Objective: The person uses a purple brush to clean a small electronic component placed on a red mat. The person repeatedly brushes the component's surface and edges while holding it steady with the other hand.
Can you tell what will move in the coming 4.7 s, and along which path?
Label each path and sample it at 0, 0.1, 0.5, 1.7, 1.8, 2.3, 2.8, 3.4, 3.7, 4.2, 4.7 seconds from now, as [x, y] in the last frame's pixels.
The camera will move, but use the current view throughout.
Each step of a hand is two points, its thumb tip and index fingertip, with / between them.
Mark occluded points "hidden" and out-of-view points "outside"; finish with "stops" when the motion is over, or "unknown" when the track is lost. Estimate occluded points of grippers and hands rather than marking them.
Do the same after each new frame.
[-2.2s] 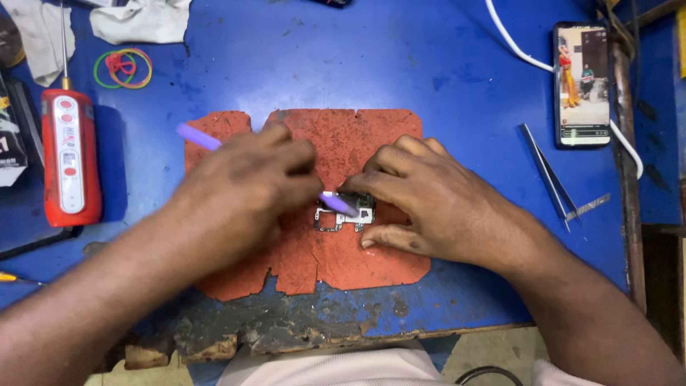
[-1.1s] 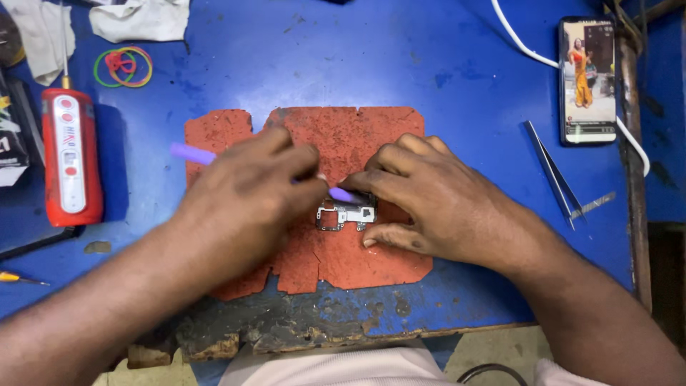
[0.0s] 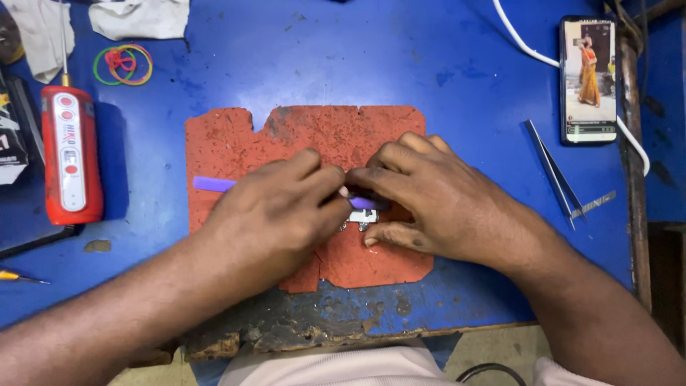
purple toothbrush: [289, 194] [275, 173] [290, 199] [416, 190] [407, 169] [397, 200] [396, 197] [427, 187] [421, 186] [409, 192] [395, 201]
left hand: [327, 218]/[331, 206] [317, 213]/[327, 201] [322, 223]/[327, 211] [348, 212]/[359, 171] [295, 165]/[313, 129] [284, 180]/[297, 163] [292, 178]/[305, 163] [292, 181]/[304, 163] [290, 179]/[305, 165] [316, 213]/[305, 166] [320, 247]/[311, 162]
right hand: [370, 252]/[353, 181] [369, 251]/[352, 179] [367, 249]/[354, 183] [430, 208]/[423, 192] [416, 188]/[414, 163] [427, 213]/[416, 200] [419, 216]/[409, 200] [447, 206]/[438, 188] [433, 202]/[429, 187] [440, 212]/[432, 197] [419, 219]/[409, 200]

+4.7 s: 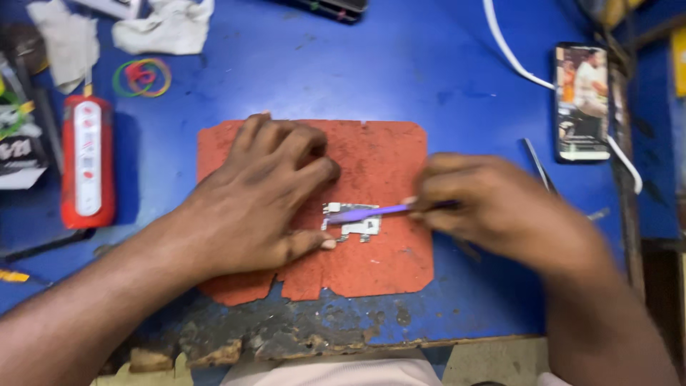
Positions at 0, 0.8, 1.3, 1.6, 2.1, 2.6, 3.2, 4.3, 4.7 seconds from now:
purple toothbrush: [403, 208] [419, 207] [414, 204] [423, 200] [420, 202] [397, 201] [397, 201] [427, 208] [405, 205]
left hand: [331, 249]/[326, 169] [331, 245]/[326, 168] [333, 245]/[326, 170] [332, 244]/[332, 168] [336, 244]/[329, 166] [338, 242]/[335, 164] [337, 241]/[334, 163] [337, 243]/[341, 178] [337, 245]/[339, 189]
right hand: [425, 225]/[416, 207] [443, 225]/[437, 213] [439, 223]/[435, 205] [447, 219]/[440, 201] [435, 220]/[427, 208] [428, 216]/[422, 200] [426, 222]/[421, 203] [436, 222]/[431, 210] [435, 222]/[424, 206]

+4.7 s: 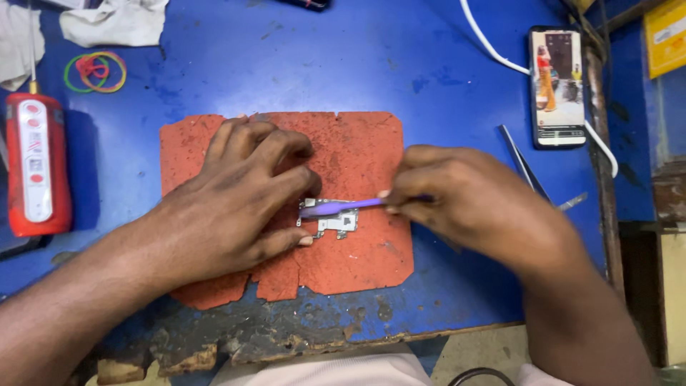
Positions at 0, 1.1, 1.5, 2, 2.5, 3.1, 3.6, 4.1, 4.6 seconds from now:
purple toothbrush: [376, 202] [397, 199] [402, 203] [385, 210] [376, 204] [400, 199] [400, 204] [366, 199] [392, 201]
right hand: [406, 217]/[396, 202] [412, 217]/[401, 199] [425, 223]/[416, 204] [410, 224]/[399, 209] [407, 220]/[397, 202] [420, 214]/[410, 199] [429, 221]/[414, 205] [392, 214]/[384, 199] [408, 225]/[395, 207]

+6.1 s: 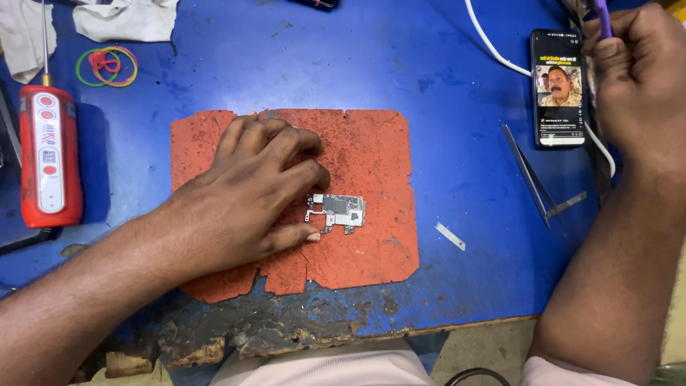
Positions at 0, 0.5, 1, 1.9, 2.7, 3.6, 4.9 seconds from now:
purple toothbrush: [605, 19] [608, 24] [403, 180] [401, 192] [374, 202] [401, 190] [395, 199]
right hand: [610, 42]/[600, 54] [613, 42]/[602, 56] [415, 193]/[408, 176] [400, 206]/[395, 193] [394, 215]/[392, 200] [404, 207]/[401, 197] [402, 219]/[398, 207]

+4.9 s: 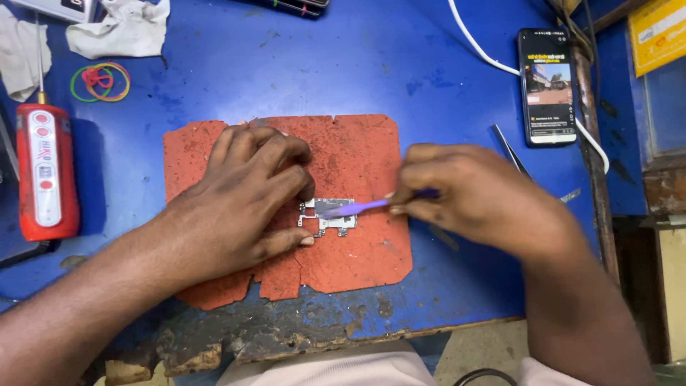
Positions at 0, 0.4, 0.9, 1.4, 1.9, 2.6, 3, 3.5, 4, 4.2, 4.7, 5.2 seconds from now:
purple toothbrush: [384, 203] [393, 200] [364, 200] [388, 200] [363, 204] [363, 204] [364, 204] [388, 200] [361, 205] [381, 200] [364, 202] [388, 197]
right hand: [391, 222]/[387, 210] [394, 217]/[390, 205] [394, 213]/[391, 200] [398, 218]/[392, 208] [376, 215]/[374, 203] [379, 216]/[376, 204] [387, 213]/[385, 203] [393, 216]/[388, 207] [382, 218]/[381, 206] [394, 217]/[389, 208] [396, 216]/[392, 205] [399, 216]/[395, 202]

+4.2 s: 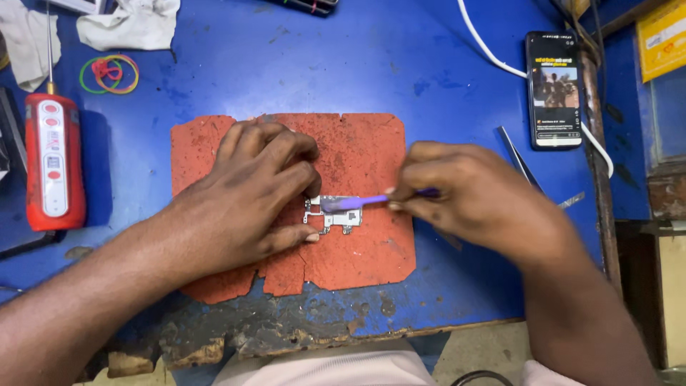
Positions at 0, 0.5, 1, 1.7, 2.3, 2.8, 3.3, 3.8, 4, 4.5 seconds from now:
purple toothbrush: [386, 198] [369, 201] [393, 196] [382, 203] [395, 202] [366, 209] [405, 199] [372, 202] [393, 197] [372, 203]
right hand: [399, 216]/[394, 207] [400, 215]/[397, 204] [404, 215]/[400, 201] [392, 216]/[386, 205] [405, 218]/[400, 207] [387, 222]/[386, 210] [410, 217]/[402, 201] [385, 212]/[382, 199] [402, 213]/[398, 199] [399, 218]/[395, 206]

